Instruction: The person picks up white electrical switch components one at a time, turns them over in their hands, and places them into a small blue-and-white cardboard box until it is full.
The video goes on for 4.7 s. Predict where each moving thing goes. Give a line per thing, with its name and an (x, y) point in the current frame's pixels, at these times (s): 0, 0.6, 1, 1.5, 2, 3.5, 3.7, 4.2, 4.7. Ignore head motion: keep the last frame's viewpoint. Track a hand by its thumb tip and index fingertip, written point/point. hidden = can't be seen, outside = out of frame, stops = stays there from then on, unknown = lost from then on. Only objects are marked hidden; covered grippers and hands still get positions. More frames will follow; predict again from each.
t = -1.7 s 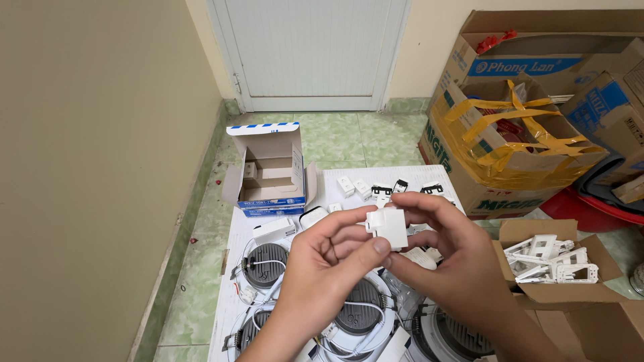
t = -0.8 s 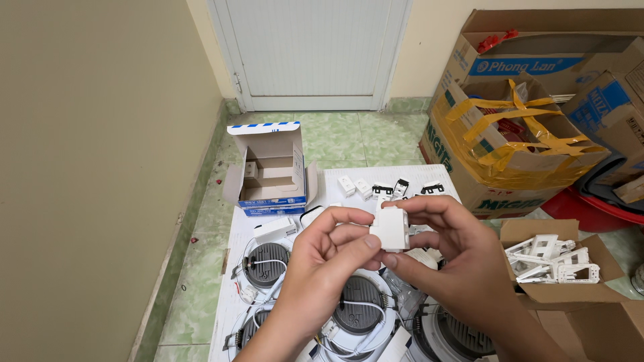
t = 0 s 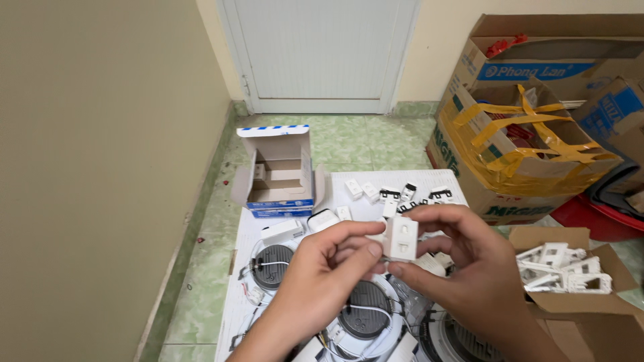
white socket module: (401, 238) (377, 238) (285, 184) (275, 160) (273, 170) (269, 174) stops
white socket module: (353, 188) (353, 188) hidden hidden hidden (356, 185) (367, 196) (391, 226) (396, 227)
left hand: (372, 246)/(380, 233) (262, 198)/(251, 190) (253, 194)/(255, 199) (249, 196)/(253, 192) (250, 198)/(253, 197) (324, 217)/(321, 219) (348, 221)/(345, 202) (389, 246)/(382, 206) (394, 249)/(388, 206)
right hand: (396, 269)/(415, 218) (379, 261)/(380, 221) (285, 206)/(282, 172) (275, 175)/(276, 151) (277, 186)/(278, 171) (359, 202)/(348, 176) (367, 217)/(361, 185) (403, 249)/(402, 203) (405, 249)/(397, 215)

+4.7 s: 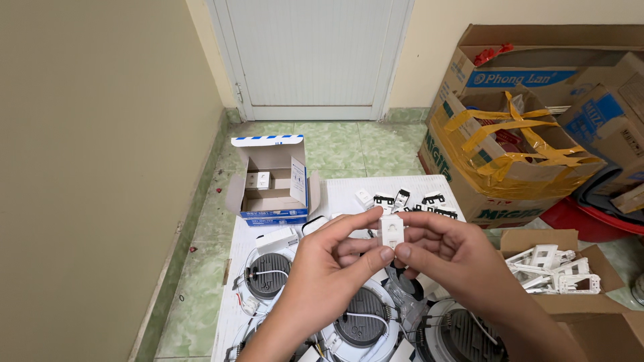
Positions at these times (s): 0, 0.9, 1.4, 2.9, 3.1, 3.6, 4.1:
white socket module: (391, 232) (398, 238) (399, 239) (397, 237) (398, 238) (401, 246) (396, 237)
left hand: (390, 255)/(383, 211) (393, 260)/(394, 226) (401, 266)/(392, 215) (401, 263)/(387, 214) (402, 264)/(394, 220) (405, 269)/(401, 225) (400, 260)/(387, 214)
right hand: (401, 254)/(392, 220) (412, 255)/(393, 228) (410, 257)/(398, 226) (405, 266)/(400, 229) (404, 267)/(397, 228) (411, 250)/(393, 235) (404, 262)/(395, 224)

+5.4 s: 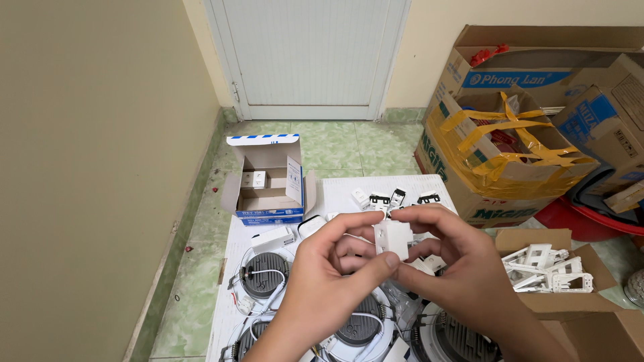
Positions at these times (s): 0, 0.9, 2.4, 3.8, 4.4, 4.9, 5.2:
white socket module: (392, 239) (394, 238) (386, 235) (392, 238) (384, 243) (282, 203) (267, 174)
left hand: (393, 261)/(384, 219) (385, 253)/(383, 220) (384, 251)/(375, 218) (388, 258)/(384, 233) (384, 261)/(381, 235) (250, 211)/(241, 216) (245, 204)/(233, 194)
right hand: (390, 266)/(394, 216) (388, 263)/(397, 221) (384, 261)/(387, 213) (387, 263)/(394, 216) (386, 265)/(389, 219) (287, 222)/(283, 186) (272, 187)/(271, 171)

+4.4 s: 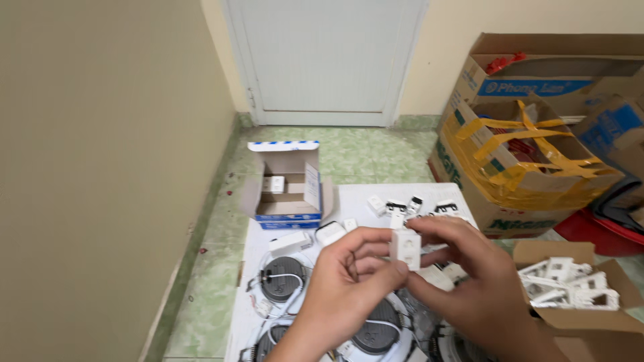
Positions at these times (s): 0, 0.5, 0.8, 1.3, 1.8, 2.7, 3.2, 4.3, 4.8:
white socket module: (406, 249) (302, 207) (286, 179) (290, 180) (288, 186) stops
white socket module: (376, 205) hidden hidden hidden hidden (376, 209) (396, 230) (416, 245) (421, 244)
left hand: (405, 268)/(401, 242) (270, 214)/(261, 220) (264, 207)/(252, 198) (259, 211)/(257, 210) (260, 210)/(258, 211) (293, 226)/(286, 239) (386, 251)/(377, 221) (419, 270)/(410, 227) (421, 270)/(412, 231)
right hand: (407, 272)/(410, 226) (306, 226)/(302, 191) (290, 191)/(289, 176) (298, 189)/(296, 171) (300, 173)/(300, 172) (383, 218)/(374, 200) (399, 251)/(394, 222) (424, 265)/(413, 228) (422, 272)/(419, 226)

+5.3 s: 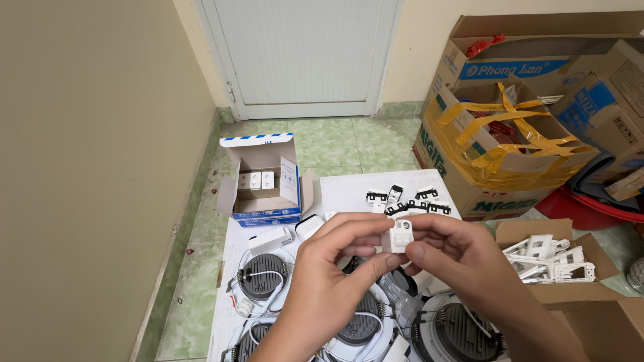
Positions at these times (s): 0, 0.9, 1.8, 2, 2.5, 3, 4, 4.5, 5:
left hand: (397, 258)/(394, 224) (397, 260)/(385, 217) (401, 260)/(382, 212) (396, 258)/(386, 219) (400, 265)/(390, 223) (406, 264)/(389, 213) (404, 268)/(395, 215) (397, 260)/(385, 219) (391, 258)/(386, 220)
right hand: (409, 249)/(396, 226) (404, 266)/(399, 214) (404, 260)/(397, 216) (400, 262)/(397, 216) (413, 242)/(396, 238) (408, 256)/(399, 216) (401, 266)/(401, 214) (395, 265)/(397, 219) (390, 272)/(396, 221)

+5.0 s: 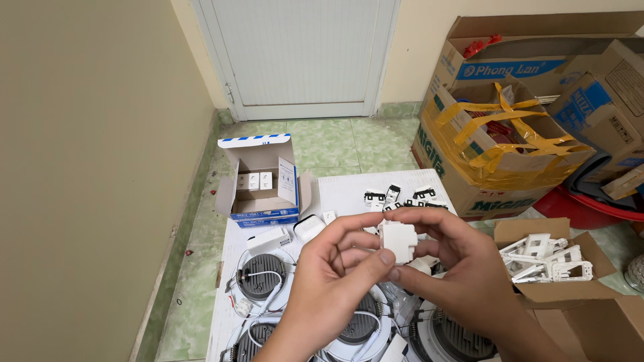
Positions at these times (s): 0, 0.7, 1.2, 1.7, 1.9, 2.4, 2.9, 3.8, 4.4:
white socket module: (399, 242) (393, 242) (393, 240) (388, 241) (389, 240) (390, 241) (392, 241) (279, 217) (246, 200)
left hand: (389, 256)/(384, 219) (395, 258)/(378, 226) (388, 256)/(379, 227) (392, 258)/(377, 229) (386, 255)/(378, 227) (381, 252)/(376, 226) (385, 252)/(387, 233) (242, 216)/(236, 208) (231, 208)/(235, 211)
right hand: (387, 271)/(394, 220) (392, 262)/(391, 221) (387, 268)/(392, 219) (391, 264)/(391, 217) (385, 267)/(390, 215) (387, 268)/(392, 218) (389, 263)/(393, 218) (279, 237)/(278, 204) (253, 209)/(250, 192)

